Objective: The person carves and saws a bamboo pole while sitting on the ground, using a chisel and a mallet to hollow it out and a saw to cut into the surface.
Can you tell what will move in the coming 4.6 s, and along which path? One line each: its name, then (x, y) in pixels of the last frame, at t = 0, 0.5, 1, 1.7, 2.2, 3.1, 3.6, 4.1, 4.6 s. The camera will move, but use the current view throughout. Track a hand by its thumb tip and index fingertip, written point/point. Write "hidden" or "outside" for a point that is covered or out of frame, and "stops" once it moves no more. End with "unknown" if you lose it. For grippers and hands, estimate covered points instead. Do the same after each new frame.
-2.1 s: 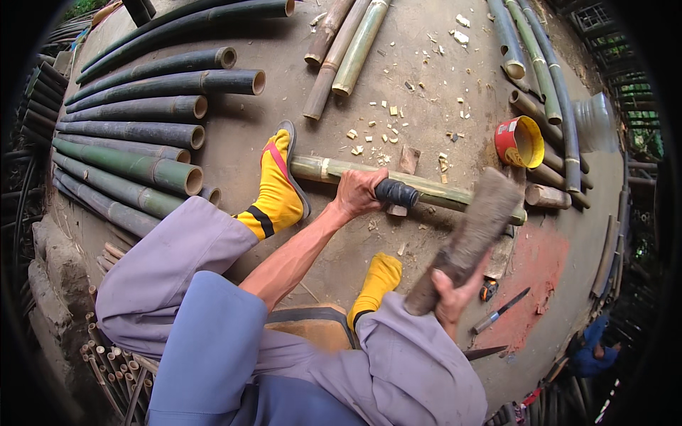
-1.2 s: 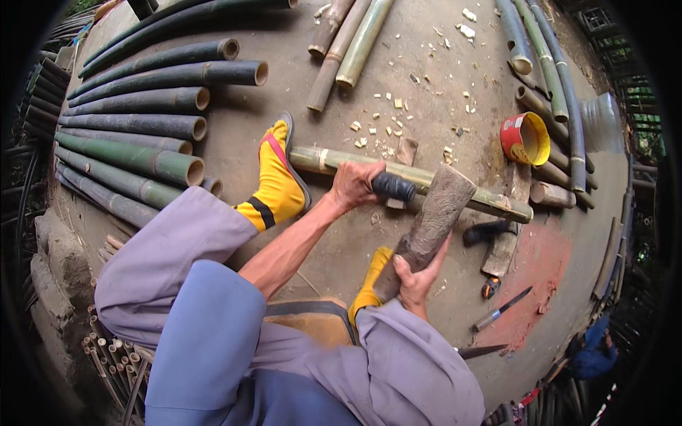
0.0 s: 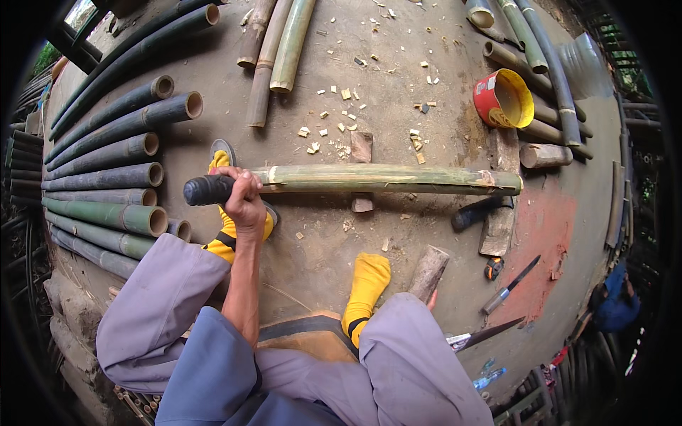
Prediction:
black-handled chisel: (218, 189) (211, 158) (235, 162) (293, 176) (319, 188) (327, 180) (314, 132) (259, 154) (272, 153)
wooden log mallet: (426, 277) (423, 275) (422, 275) (440, 262) (355, 210) (418, 241) hidden hidden hidden
left hand: (242, 175)/(234, 174) (245, 154)/(233, 145) (260, 156)/(248, 150) (307, 176)/(294, 158) (317, 188)/(308, 176) (321, 181)/(313, 170) (315, 150)/(313, 135) (294, 149)/(281, 149) (307, 150)/(291, 152)
right hand: (400, 301)/(436, 278) (391, 293)/(430, 267) (390, 293)/(432, 265) (415, 299)/(466, 268) (379, 275)/(436, 201) (389, 269)/(440, 216) unknown

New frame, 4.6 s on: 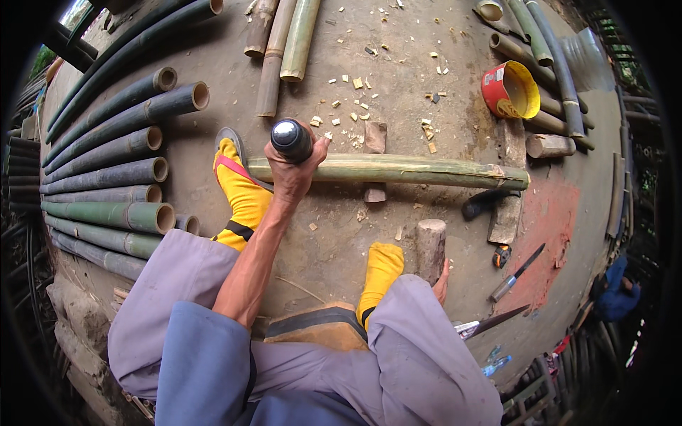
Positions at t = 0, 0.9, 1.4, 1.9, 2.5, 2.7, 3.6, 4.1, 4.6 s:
green split bamboo pole: (388, 168) (388, 168) (388, 168) (405, 168) (395, 167) stops
black-handled chisel: (292, 143) (365, 154) (355, 152) (360, 149) (367, 175) (443, 127) (405, 243) (403, 243) (388, 197)
wooden log mallet: hidden (483, 163) (448, 217) (439, 264) stops
left hand: (328, 140)/(312, 141) (368, 156)/(358, 144) (352, 169)/(350, 139) (292, 180)/(293, 156) (291, 181)/(292, 155) (290, 180)/(292, 155) (453, 170)/(454, 164) (455, 175)/(454, 169) (462, 176)/(461, 172)

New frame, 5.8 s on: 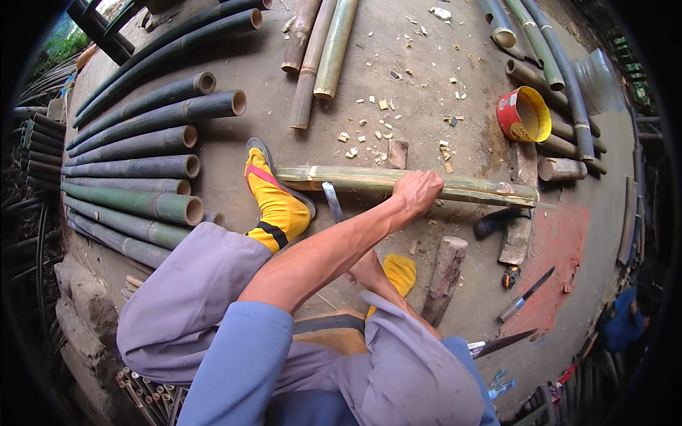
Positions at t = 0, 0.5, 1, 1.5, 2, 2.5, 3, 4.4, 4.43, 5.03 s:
green split bamboo pole: (400, 182) (406, 175) (406, 175) (406, 175) (397, 177) (325, 142) (355, 273) (384, 330) (378, 332) (387, 310)
black-handled chisel: (336, 208) (455, 247) (484, 271) (538, 262) (537, 269) stops
long machete knife: (526, 295) (526, 295) (526, 295) (526, 295) (531, 288) (584, 304) (622, 360) (451, 229) (449, 217) (407, 189)
long thin bamboo strip: (437, 190) (219, 110) (372, 13) hidden hidden hidden hidden hidden hidden hidden
left hand: (426, 187)/(426, 184) (179, 37)/(195, 27) outside (377, 198)/(371, 198) (330, 163)/(329, 162) (288, 150)/(286, 115) outside outside outside outside
right hand: (337, 257)/(344, 249) (427, 256)/(436, 259) (464, 277)/(467, 282) (522, 264)/(530, 268) (509, 296)/(520, 298) (556, 308)/(561, 304) (553, 324)/(579, 297) (430, 279)/(455, 267) (432, 273)/(456, 262) (422, 241)/(436, 234)

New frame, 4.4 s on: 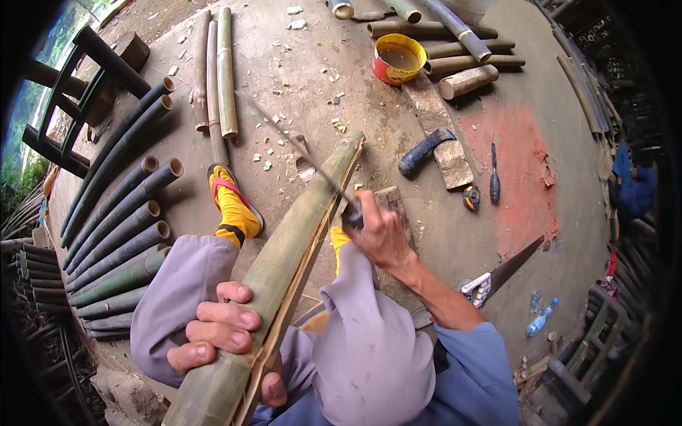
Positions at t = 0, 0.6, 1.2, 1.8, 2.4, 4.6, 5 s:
green split bamboo pole: (286, 263) (276, 238) (263, 223) (278, 199) (263, 208) hidden (216, 178)
long machete knife: (304, 158) (307, 168) (322, 150) (444, 220) (494, 215) stops
left hand: (287, 384)/(202, 353) (200, 377)/(151, 344) (113, 341)/(115, 332) (140, 348)/(107, 309) (117, 338)/(93, 287) unknown
right hand: (347, 217)/(361, 197) (352, 206)/(360, 194) (350, 191)/(360, 176) (429, 221)/(449, 208) (430, 186)/(443, 173) (432, 186)/(439, 168) (493, 226)/(506, 225)

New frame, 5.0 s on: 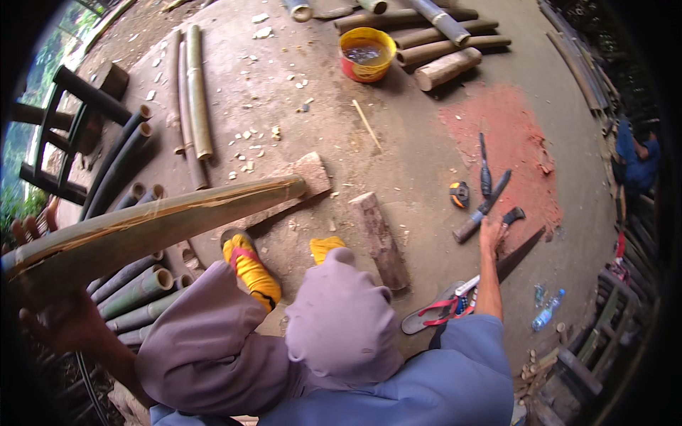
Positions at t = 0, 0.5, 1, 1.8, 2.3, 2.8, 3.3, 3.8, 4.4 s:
green split bamboo pole: (160, 222) (131, 256) (89, 296) (177, 287) (183, 264) (184, 267) (172, 256) (132, 156) (108, 203)
long machete knife: (484, 208) (487, 205) (420, 175) (270, 216) (271, 209) (266, 174) (273, 174) (308, 155) (269, 163)
left hand: (23, 301)/(22, 241) (48, 327)/(32, 264) (67, 340)/(32, 269) (71, 368)/(69, 354) (72, 376)/(47, 330) (67, 371)/(47, 331) (66, 339)/(43, 266) (100, 101)/(104, 92) (138, 205)/(131, 176)
right hand: (483, 217)/(497, 215) (483, 204)/(486, 210) (442, 226)/(459, 197) (297, 243)/(304, 227) (297, 240)/(305, 228) (302, 233)/(308, 220) (306, 226)/(315, 213) (328, 201)/(342, 194) (304, 215)/(319, 196)

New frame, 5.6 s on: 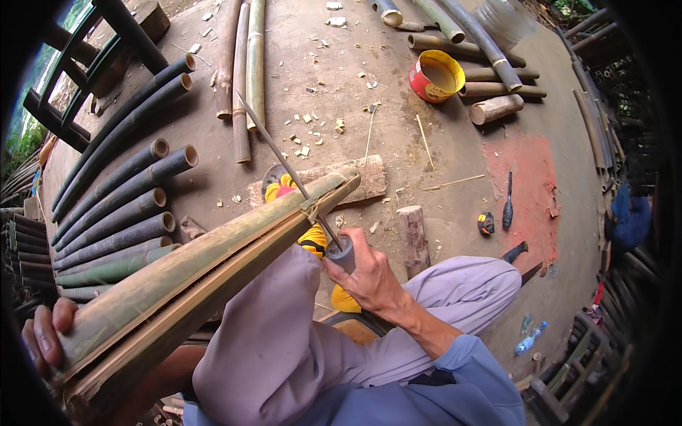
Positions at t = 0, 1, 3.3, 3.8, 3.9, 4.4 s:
green split bamboo pole: (202, 275) (237, 274) hidden hidden hidden (234, 235)
long machete knife: (293, 176) (331, 182) (493, 169) stops
bunch of thin bamboo slivers: (425, 142) (425, 142) (433, 141) (366, 125) (334, 154) hidden
left hand: (102, 423)/(39, 337) outside/(55, 375) unknown
right hand: (324, 257)/(341, 231) (347, 221)/(359, 210) (423, 141)/(426, 134) (354, 138)/(354, 138) (332, 157)/(331, 155) (318, 61)/(307, 60)

